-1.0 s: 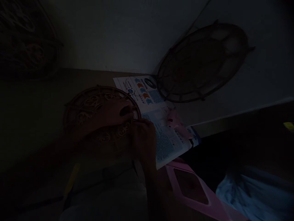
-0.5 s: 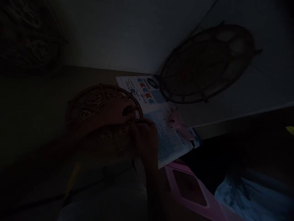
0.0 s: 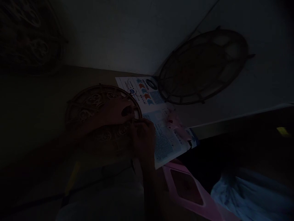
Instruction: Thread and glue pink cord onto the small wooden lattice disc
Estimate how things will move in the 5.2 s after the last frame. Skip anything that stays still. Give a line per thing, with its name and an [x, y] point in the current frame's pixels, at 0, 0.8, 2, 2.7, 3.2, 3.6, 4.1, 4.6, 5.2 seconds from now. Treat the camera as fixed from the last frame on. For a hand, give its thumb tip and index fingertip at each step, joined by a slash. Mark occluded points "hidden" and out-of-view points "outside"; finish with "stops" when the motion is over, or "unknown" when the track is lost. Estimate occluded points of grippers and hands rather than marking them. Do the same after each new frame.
left hand: [132, 113]/[130, 111] [134, 118]/[131, 112] [131, 121]/[129, 123] [132, 122]/[131, 121] [134, 117]/[133, 116] [132, 116]/[131, 115] stops

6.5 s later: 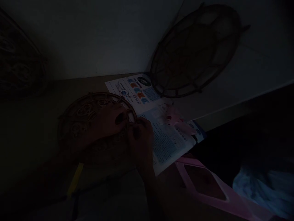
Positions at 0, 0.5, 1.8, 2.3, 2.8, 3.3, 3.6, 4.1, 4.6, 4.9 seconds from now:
left hand: [125, 119]/[124, 119] [126, 119]/[124, 118] [130, 120]/[125, 118] [130, 120]/[125, 118] [130, 123]/[125, 118] [130, 124]/[125, 119] [129, 127]/[124, 120] [129, 130]/[124, 121] [131, 135]/[125, 121] [130, 135]/[124, 121]
right hand: [132, 126]/[129, 128] [131, 126]/[128, 128] [127, 131]/[128, 133] [129, 135]/[127, 128] [126, 141]/[124, 130] [124, 145]/[125, 131] [124, 145]/[125, 133] [129, 148]/[126, 137] [131, 147]/[125, 139] [131, 146]/[125, 138]

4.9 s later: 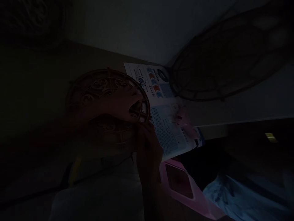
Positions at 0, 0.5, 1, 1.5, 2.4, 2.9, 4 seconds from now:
left hand: [139, 122]/[135, 106] [138, 122]/[135, 108] [138, 123]/[135, 108] [137, 123]/[135, 109] [137, 121]/[136, 109] [136, 124]/[133, 112] [137, 121]/[135, 108]
right hand: [140, 132]/[135, 123] [141, 136]/[139, 124] [138, 138]/[136, 126] [128, 139]/[133, 127] [131, 138]/[136, 127] [136, 140]/[136, 125] [124, 137]/[128, 127]

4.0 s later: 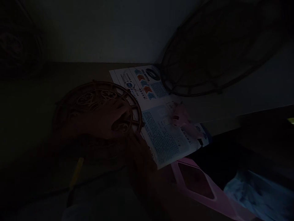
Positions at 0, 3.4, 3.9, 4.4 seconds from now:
small wooden lattice disc: [97, 121] [106, 116] [107, 117] [97, 118]
right hand: [121, 148]/[123, 137] [138, 146]/[130, 140] [136, 137]/[136, 120] [122, 156]/[122, 134]

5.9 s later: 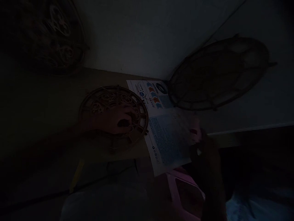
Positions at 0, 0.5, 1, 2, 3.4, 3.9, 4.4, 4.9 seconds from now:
pink glue gun: [194, 131] [192, 145] [150, 156] [148, 151] [150, 150] [149, 149] stops
right hand: [192, 142]/[191, 130] [172, 158]/[175, 138] [150, 166]/[151, 160] [144, 160]/[145, 157] [151, 156]/[150, 161] [150, 164]/[149, 159] [150, 160]/[149, 159] [152, 158]/[148, 159]

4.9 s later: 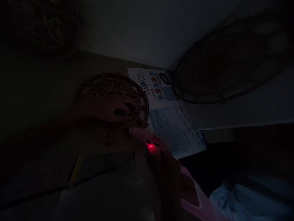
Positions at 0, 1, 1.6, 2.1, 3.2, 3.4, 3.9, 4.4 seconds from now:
pink glue gun: [150, 140] [146, 143] [147, 143] [146, 143] [145, 146] stops
right hand: [150, 151]/[146, 151] [141, 147]/[146, 141] [146, 151]/[145, 143] [136, 150]/[142, 140] [136, 152]/[142, 143] stops

